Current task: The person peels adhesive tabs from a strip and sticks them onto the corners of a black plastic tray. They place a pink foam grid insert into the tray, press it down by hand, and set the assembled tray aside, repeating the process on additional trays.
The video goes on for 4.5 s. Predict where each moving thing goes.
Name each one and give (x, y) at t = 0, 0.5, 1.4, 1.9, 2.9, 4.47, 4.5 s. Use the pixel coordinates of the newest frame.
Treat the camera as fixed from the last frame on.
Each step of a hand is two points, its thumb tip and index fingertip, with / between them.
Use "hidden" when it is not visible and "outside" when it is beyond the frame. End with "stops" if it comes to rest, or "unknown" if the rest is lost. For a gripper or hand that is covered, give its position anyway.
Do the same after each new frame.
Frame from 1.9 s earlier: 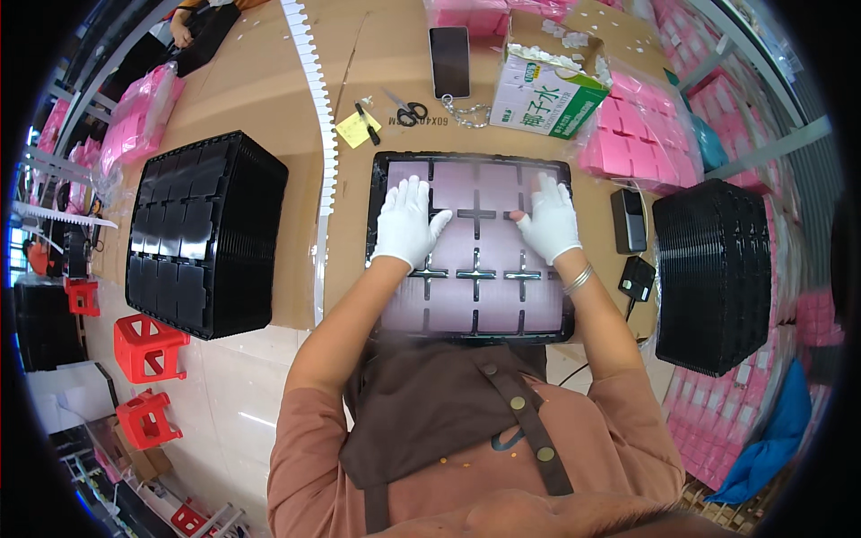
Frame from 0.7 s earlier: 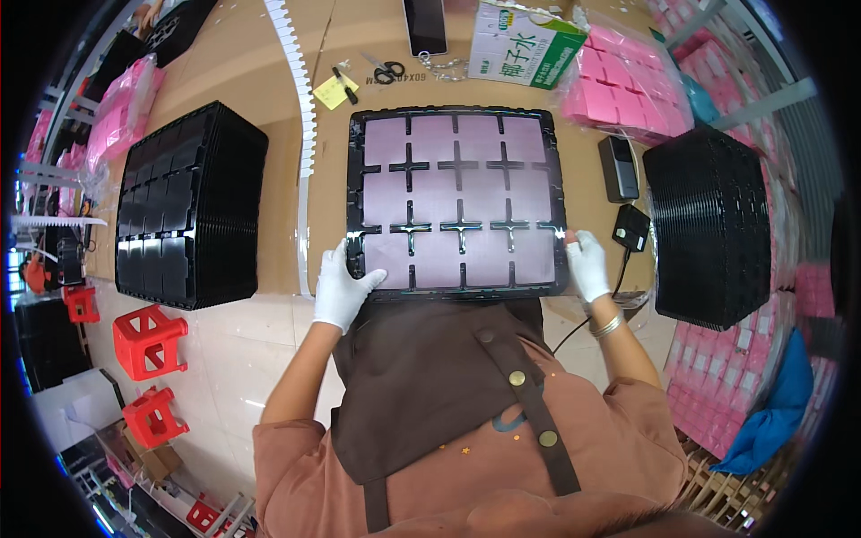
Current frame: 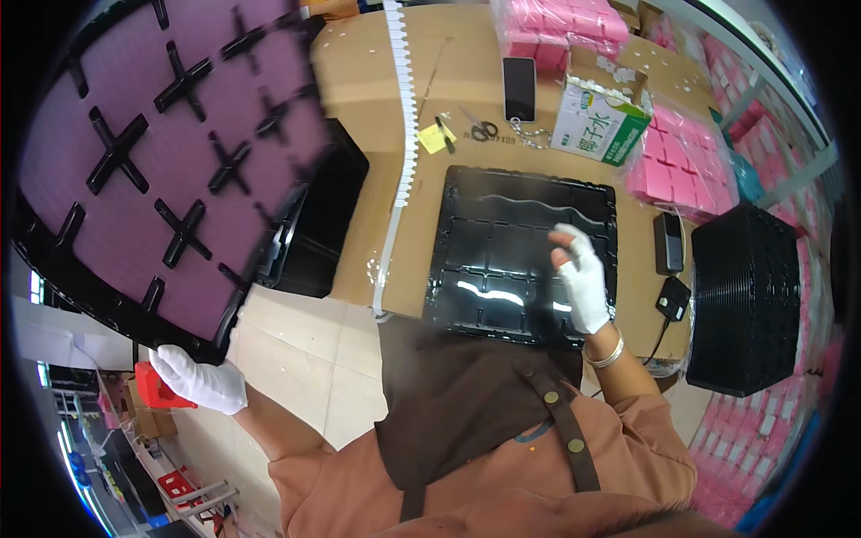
black plastic tray: (168, 168) (252, 198) (253, 207) stops
white adhesive tab strip: (408, 141) (408, 141) (398, 99) (280, 124) (293, 140) (362, 157) (362, 154)
small white adhesive tab: hidden hidden hidden hidden hidden (477, 193) (468, 211)
left hand: (161, 341)/(157, 318) (292, 238)/(287, 232) (396, 207)/(399, 207) (275, 378)/(280, 364) (222, 355)/(233, 321) (381, 252)/(388, 243) (383, 252)/(389, 243)
right hand: (555, 254)/(554, 239) (513, 272)/(509, 268) (554, 226)/(552, 222) outside (456, 88)/(440, 76) (479, 191)/(482, 193) (475, 205)/(479, 207)

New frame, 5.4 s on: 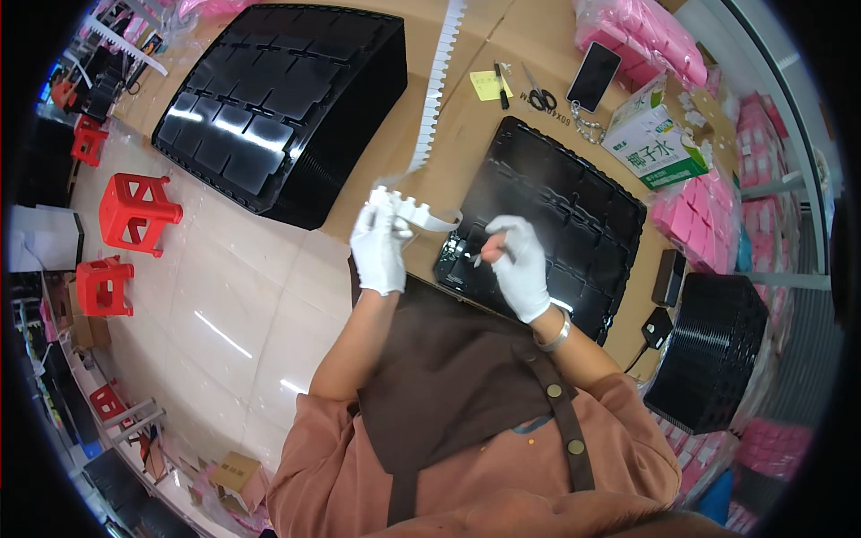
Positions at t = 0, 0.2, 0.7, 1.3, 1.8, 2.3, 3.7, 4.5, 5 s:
white adhesive tab strip: (430, 114) (409, 120) (414, 118) (415, 123) (425, 122) (439, 108) (449, 113) (435, 106) (444, 124)
left hand: (386, 202)/(390, 193) (371, 206)/(375, 200) (386, 215)/(393, 213) (382, 216)/(387, 214) (427, 225)/(433, 225) (442, 221)/(441, 207) (447, 233)/(451, 227) (465, 234)/(469, 231) (471, 243)/(475, 240)
right hand: (485, 256)/(489, 251) (475, 265)/(476, 260) (502, 256)/(509, 255) (472, 259)/(474, 260) (478, 241)/(481, 238) (491, 247)/(499, 247) (625, 211)/(623, 209) (619, 225)/(621, 228) (497, 249)/(500, 245)

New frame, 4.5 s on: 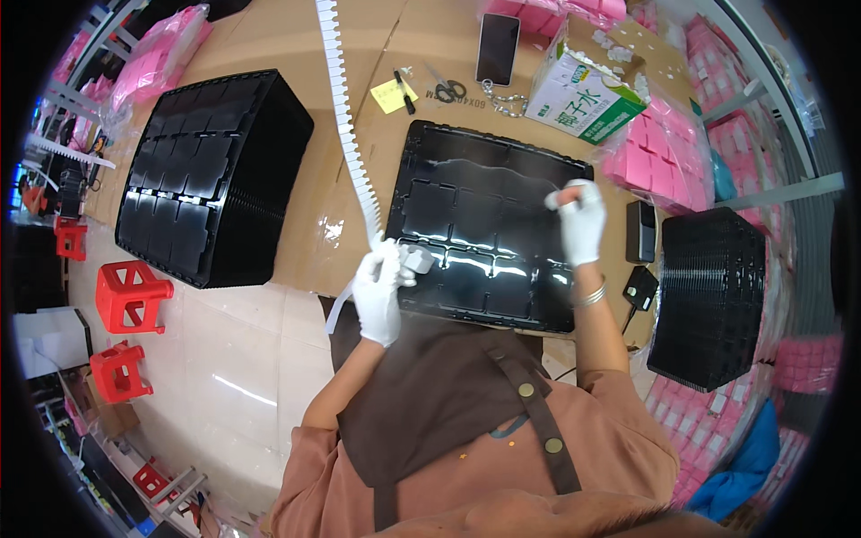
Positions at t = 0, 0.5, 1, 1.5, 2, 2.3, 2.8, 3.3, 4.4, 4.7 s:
pink foam grid insert: hidden hidden hidden hidden hidden (658, 147) (663, 150) (510, 243) (484, 241) (485, 243)
white adhesive tab strip: (346, 134) (358, 149) (351, 140) (315, 133) (338, 96) (322, 88) (329, 92) stops
small white adhesive tab: hidden (420, 265) (568, 292) (554, 310) (556, 308) (556, 308) (556, 308) hidden hidden hidden
left hand: (391, 254)/(397, 249) (395, 261)/(403, 256) (320, 270)/(331, 260) (286, 274)/(292, 270) (302, 259)/(302, 252) (301, 284)/(289, 263) (306, 271)/(287, 247) (438, 235)/(450, 242) (415, 277)/(417, 265) (412, 278)/(415, 266)
right hand: (560, 195)/(563, 198) (427, 258)/(430, 254) (570, 285)/(576, 278) (562, 303)/(565, 307) (650, 63)/(651, 60) (652, 110)/(655, 109) (672, 148)/(669, 154) (455, 280)/(454, 279) (473, 78)/(499, 61) (480, 76)/(501, 69)

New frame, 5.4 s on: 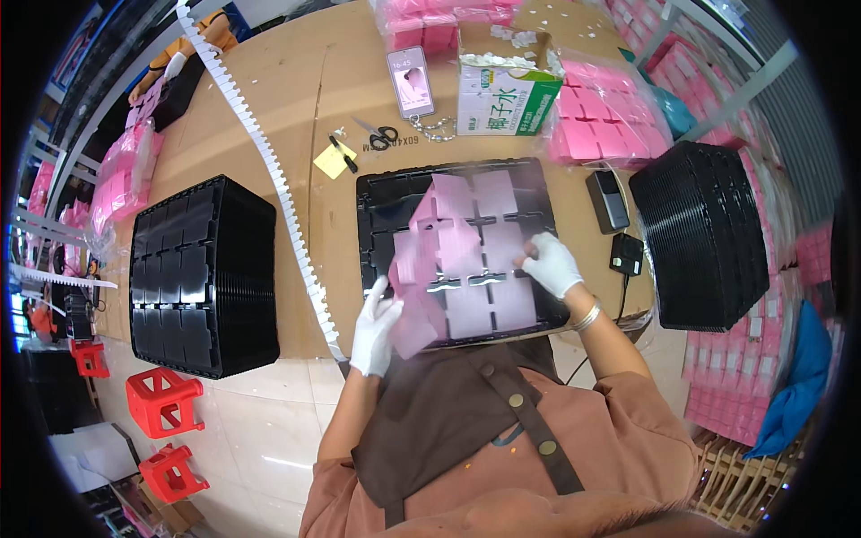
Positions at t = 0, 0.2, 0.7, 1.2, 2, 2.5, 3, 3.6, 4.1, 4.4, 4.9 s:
black plastic tray: (461, 253) (461, 253) (461, 253) (461, 253) (461, 253) (461, 253) (461, 253) (461, 253) (461, 253) (458, 253) (428, 227)
pink foam grid insert: (460, 258) (457, 243) (462, 245) (460, 250) (465, 252) (462, 253) (460, 252) (460, 252) (460, 252) (458, 252) (427, 226)
left hand: (401, 304)/(388, 279) (394, 257)/(358, 221) (395, 287)/(367, 252) (397, 294)/(366, 264) (394, 315)/(365, 279) (391, 319)/(363, 288) (431, 217)/(403, 190) (405, 224)/(385, 200) (406, 356)/(410, 339) (370, 320)/(364, 305) (319, 325)/(323, 317)
right hand: (518, 259)/(531, 256) (546, 200)/(548, 201) (546, 222)/(547, 225) (534, 247)/(529, 240) (550, 292)/(558, 278) (549, 286)/(560, 277) (478, 218)/(498, 184) (512, 217)/(525, 184) (545, 318)/(540, 301) (569, 270)/(570, 268) (606, 244)/(586, 223)

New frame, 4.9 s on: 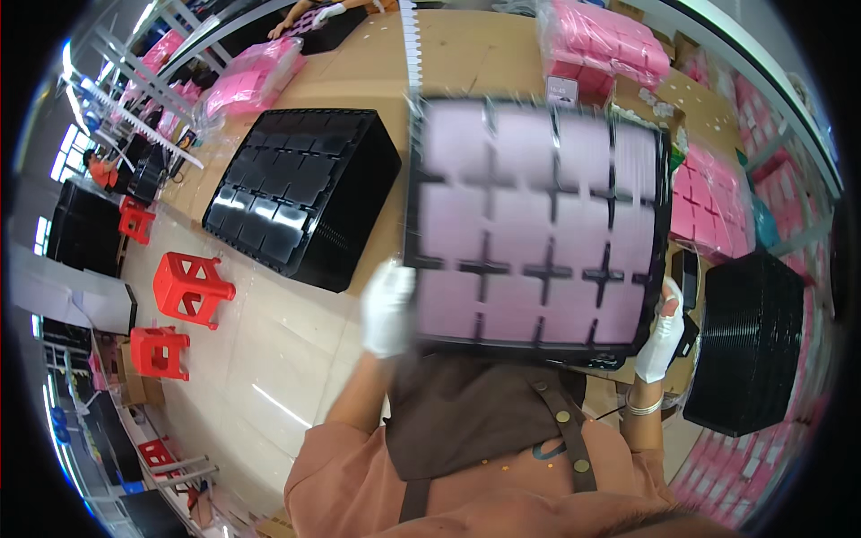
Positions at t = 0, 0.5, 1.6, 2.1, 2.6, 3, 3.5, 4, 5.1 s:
black plastic tray: (535, 229) (268, 151) (278, 191) stops
white adhesive tab strip: (412, 54) (412, 54) (406, 186) (414, 185) (402, 172) (400, 165) (412, 182) (410, 190) (401, 209)
left hand: (408, 271)/(411, 268) (271, 234)/(264, 227) (414, 305)/(405, 305) (421, 283)/(434, 282) (416, 273)/(421, 269) (416, 280)/(423, 280) (433, 278)/(439, 275) (427, 274)/(436, 270) (410, 279)/(419, 275)
right hand: (674, 298)/(663, 279) (533, 294)/(527, 285) (465, 291)/(458, 288) (434, 314)/(436, 313) (501, 227)/(498, 222) (510, 193)/(513, 192) (475, 273)/(482, 272) (464, 290)/(467, 286) (484, 313)/(489, 311)

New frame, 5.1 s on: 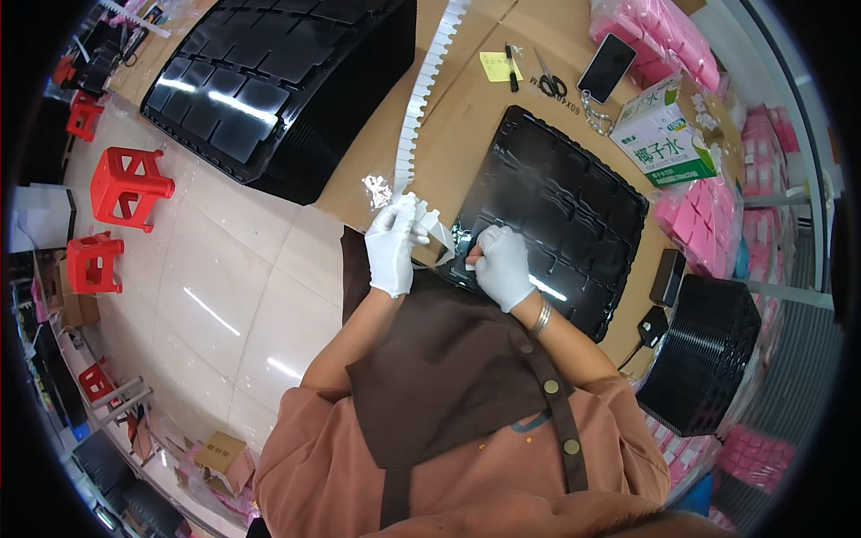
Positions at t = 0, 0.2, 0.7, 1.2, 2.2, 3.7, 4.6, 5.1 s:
white adhesive tab strip: (413, 114) (407, 115) (439, 104) (437, 73) (463, 81) (467, 66) (489, 15) (500, 27)
pink foam grid insert: hidden hidden hidden hidden hidden (716, 217) (704, 211) (659, 215)
left hand: (406, 203)/(416, 199) (403, 204)/(413, 199) (438, 218)/(447, 217) (412, 186)/(422, 182) (465, 205)/(474, 207) (401, 187)/(407, 182) (377, 213)/(371, 198) (582, 207)/(591, 243)
right hand: (476, 257)/(482, 257) (482, 260)/(488, 261) (461, 229)/(462, 226) (594, 216)/(598, 216) (593, 215)/(594, 216) (593, 323)/(597, 325) (679, 210)/(681, 210) (651, 231)/(645, 233)

